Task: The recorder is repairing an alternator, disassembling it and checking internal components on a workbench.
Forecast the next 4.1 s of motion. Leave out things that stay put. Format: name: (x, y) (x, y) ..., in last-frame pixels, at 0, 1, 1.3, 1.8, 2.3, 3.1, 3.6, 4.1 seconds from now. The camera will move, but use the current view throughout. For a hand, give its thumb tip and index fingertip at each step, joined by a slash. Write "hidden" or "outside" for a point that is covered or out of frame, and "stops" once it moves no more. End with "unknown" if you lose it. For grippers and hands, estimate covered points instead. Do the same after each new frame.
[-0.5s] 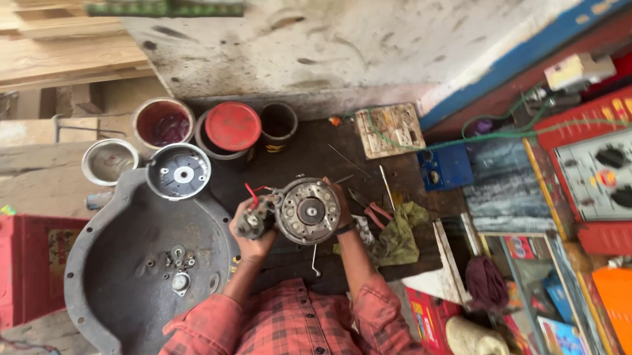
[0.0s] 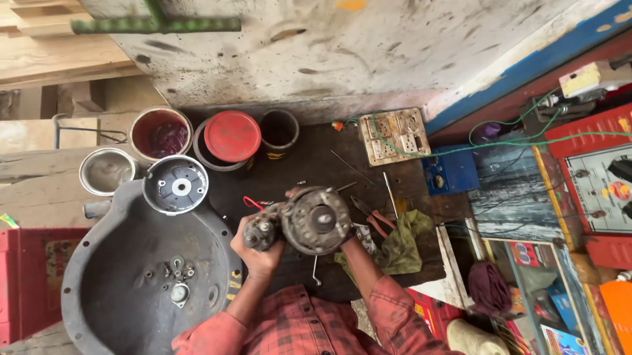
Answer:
metal starter motor assembly: (306, 221) (303, 216) (302, 211) (302, 211) (299, 207) (300, 205) (299, 209) (299, 213)
left hand: (278, 229)/(264, 215) (274, 244)/(264, 217) (278, 240)/(268, 221) (269, 244)/(273, 219) (274, 240)/(269, 206) (275, 247)/(270, 228) (268, 250)/(268, 237) (275, 241)/(273, 225)
right hand: (322, 192)/(297, 195) (337, 201)/(326, 203) (331, 204)/(327, 202) (334, 204)/(326, 202) (332, 204)/(326, 201) (333, 202)/(325, 200) (326, 205)/(325, 201) (323, 247)/(334, 186)

